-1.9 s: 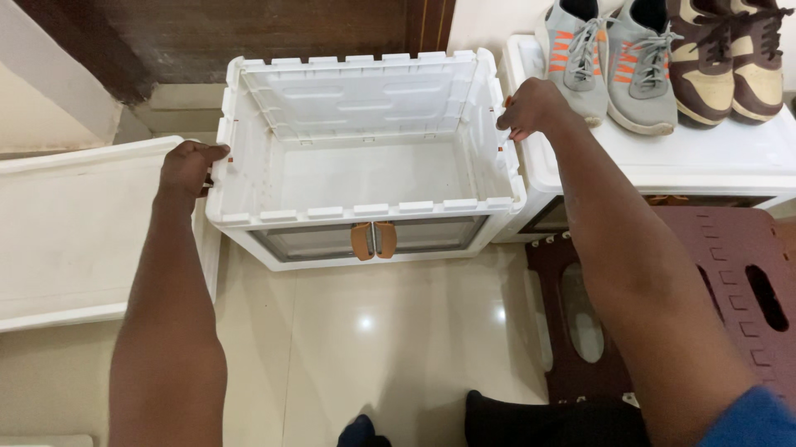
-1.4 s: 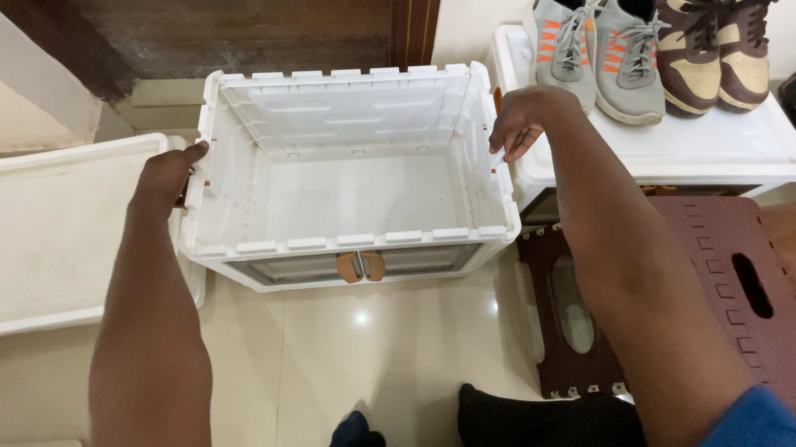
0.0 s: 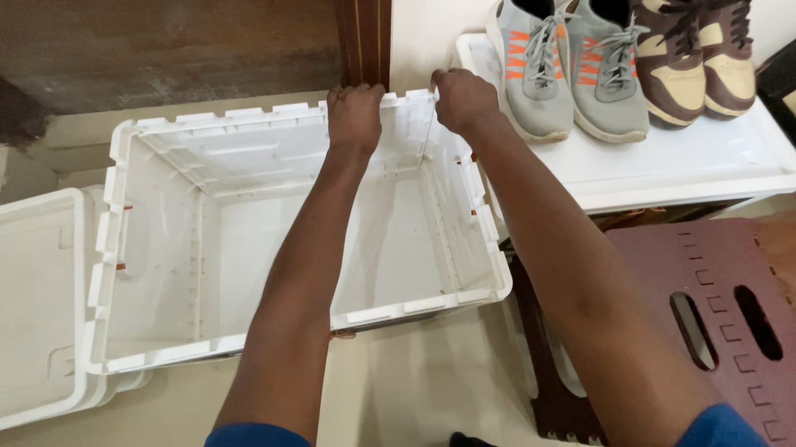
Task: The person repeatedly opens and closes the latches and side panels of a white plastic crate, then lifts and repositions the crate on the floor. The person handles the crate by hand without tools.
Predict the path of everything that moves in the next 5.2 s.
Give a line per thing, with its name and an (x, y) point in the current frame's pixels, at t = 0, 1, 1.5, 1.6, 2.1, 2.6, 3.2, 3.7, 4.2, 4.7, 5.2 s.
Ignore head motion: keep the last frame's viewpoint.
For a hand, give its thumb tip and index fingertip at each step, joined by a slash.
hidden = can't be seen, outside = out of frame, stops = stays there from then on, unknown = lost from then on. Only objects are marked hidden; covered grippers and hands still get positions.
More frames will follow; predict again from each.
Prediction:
white plastic folding crate with orange door handles: (301, 233) (304, 231) (292, 235) (285, 237) (269, 248) (266, 249) (270, 243) (269, 238) (262, 242) stops
left hand: (367, 111)/(379, 104) (359, 104)/(367, 95) (345, 116)/(358, 104) (337, 120)/(354, 106) (319, 134)/(340, 117) (315, 120)/(335, 103) (340, 111)/(353, 109) (335, 104)/(347, 97) (337, 115)/(357, 98) (335, 114)/(355, 101) (335, 112)/(352, 108)
right hand: (444, 104)/(436, 91) (464, 100)/(449, 89) (447, 113)/(440, 94) (442, 118)/(436, 91) (436, 132)/(437, 100) (444, 140)/(443, 109) (442, 144)/(436, 114) (445, 145)/(440, 118) (429, 143)/(426, 109) (445, 137)/(444, 122) (449, 138)/(456, 135)

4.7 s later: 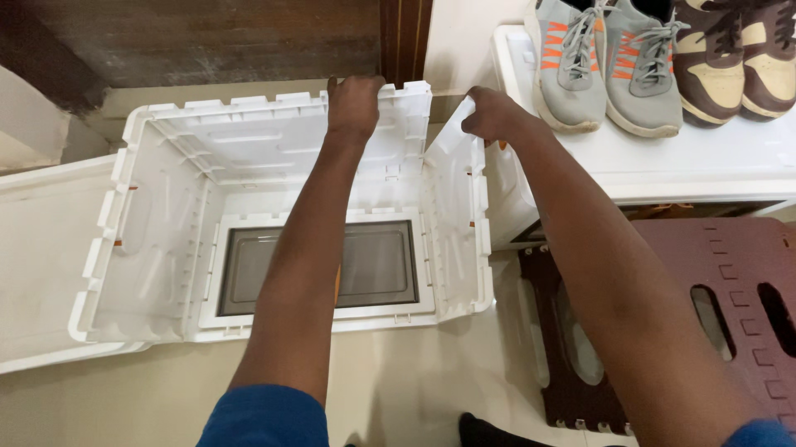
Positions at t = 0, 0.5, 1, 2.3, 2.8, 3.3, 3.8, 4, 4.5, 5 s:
left hand: (362, 97)/(382, 86) (363, 96)/(379, 93) (366, 106)/(381, 93) (369, 115)/(380, 106) (376, 113)/(383, 106) (370, 110)/(381, 102) (374, 110)/(381, 100) (375, 111)/(382, 104) (377, 114)/(382, 108) (380, 117)/(385, 104)
right hand: (468, 124)/(468, 110) (472, 127)/(479, 124) (456, 128)/(461, 92) (430, 128)/(423, 100) (431, 115)/(432, 96) (431, 112)/(429, 95) (436, 118)/(432, 96) (434, 120)/(434, 97) (444, 130)/(436, 102) (445, 134)/(436, 100)

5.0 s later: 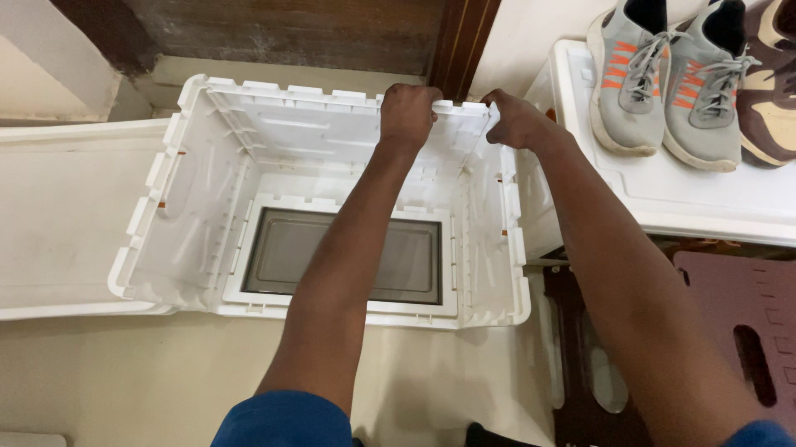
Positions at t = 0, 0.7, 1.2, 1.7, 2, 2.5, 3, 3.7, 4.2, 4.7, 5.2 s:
white plastic folding crate with orange door handles: (328, 205) (333, 201) (334, 201) (330, 202) (323, 199) (342, 212) (346, 217) (352, 210) (359, 206) (384, 179) (396, 148)
left hand: (431, 114)/(438, 102) (435, 110)/(442, 101) (438, 106)/(441, 102) (439, 107)/(441, 103) (441, 108)/(443, 102) (385, 104)/(385, 78) (214, 144)/(175, 115) (188, 157)/(184, 123) (204, 155)/(195, 120) (236, 139)/(225, 95) (258, 103)/(247, 63)
right hand: (494, 139)/(490, 103) (480, 121)/(488, 106) (478, 121)/(488, 109) (480, 121)/(489, 107) (481, 118)/(485, 106) (456, 122)/(457, 89) (365, 151)/(347, 105) (409, 142)/(370, 95) (498, 149)/(504, 140) (521, 113)/(542, 101) (545, 79)/(538, 69)

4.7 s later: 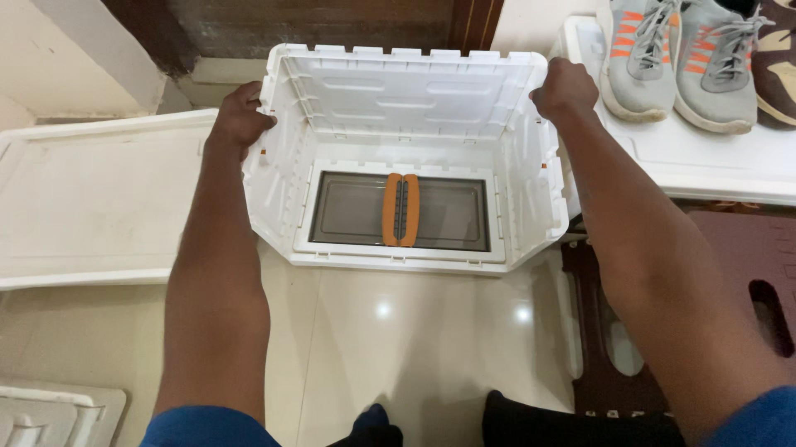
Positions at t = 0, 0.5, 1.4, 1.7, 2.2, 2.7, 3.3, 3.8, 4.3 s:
white plastic folding crate with orange door handles: (405, 158) (416, 130) (416, 133) (416, 133) (419, 138) (424, 141) (421, 135) (420, 147) (413, 147)
left hand: (273, 122)/(265, 85) (292, 91)/(283, 56) (367, 134)/(364, 103) (398, 184)/(392, 142) (393, 204)/(397, 149) (390, 204)/(385, 137) (383, 181)/(376, 118) (281, 152)/(288, 130) (276, 183)/(274, 147)
right hand: (533, 95)/(553, 83) (555, 64)/(549, 55) (464, 119)/(462, 98) (435, 169)/(440, 137) (421, 194)/(428, 141) (421, 183)/(425, 138) (428, 153)/(433, 118) (418, 147)/(433, 137) (422, 175)/(430, 163)

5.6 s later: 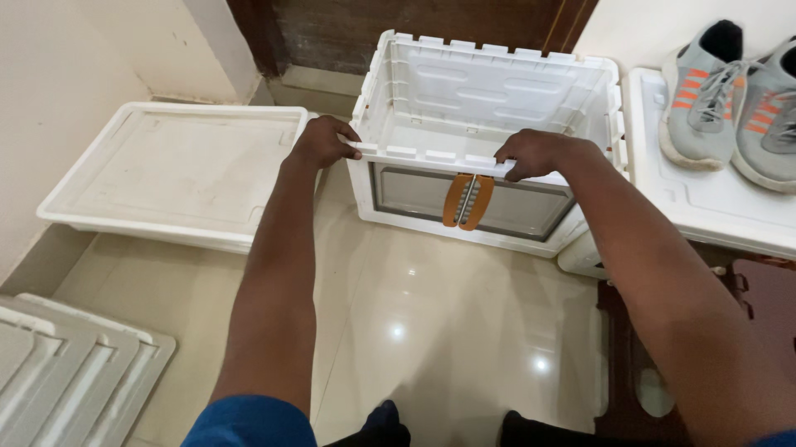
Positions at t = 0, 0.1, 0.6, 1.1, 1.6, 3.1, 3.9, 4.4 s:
left hand: (359, 160)/(355, 141) (360, 159)/(357, 140) (379, 174)/(369, 138) (485, 174)/(487, 139) (507, 183)/(523, 171) (395, 93)/(397, 69) (353, 111)/(356, 93) (354, 112)/(358, 90)
right hand: (508, 185)/(499, 165) (510, 183)/(501, 162) (509, 156)/(524, 160) (610, 168)/(628, 166) (623, 178)/(640, 166) (539, 120)/(555, 87) (493, 106)/(501, 59) (488, 101)/(503, 56)

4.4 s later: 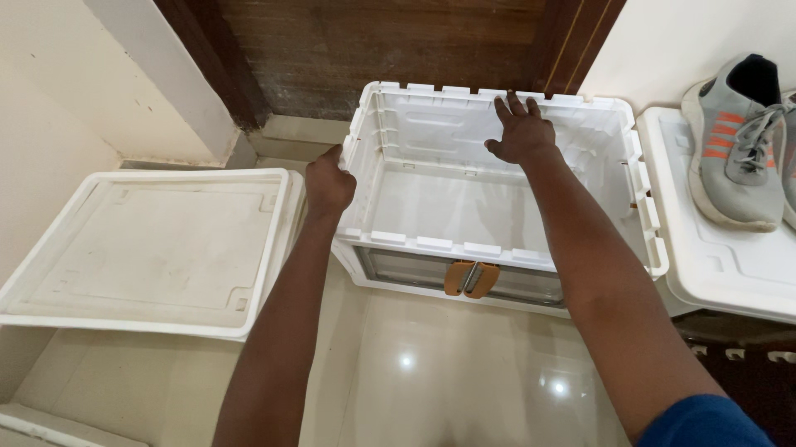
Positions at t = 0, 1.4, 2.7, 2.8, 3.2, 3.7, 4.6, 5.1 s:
white plastic folding crate with orange door handles: (495, 201) (488, 193) (468, 189) stops
white rectangular plastic rim frame: (152, 251) (152, 251) (138, 265) (139, 265) (140, 265) (136, 246) (428, 146) (483, 148)
left hand: (339, 172)/(342, 147) (327, 215)/(335, 181) (145, 311)/(149, 317) (159, 319)/(160, 324) (192, 325)/(194, 327) (141, 303)/(155, 302) (244, 188)/(253, 187) (319, 185)/(312, 165)
right hand: (486, 146)/(499, 97) (375, 242)/(351, 219) (240, 276)/(267, 276) (235, 280)/(262, 288) (230, 297)/(256, 296) (228, 246)/(241, 207) (571, 162)/(599, 144) (637, 189)/(652, 188)

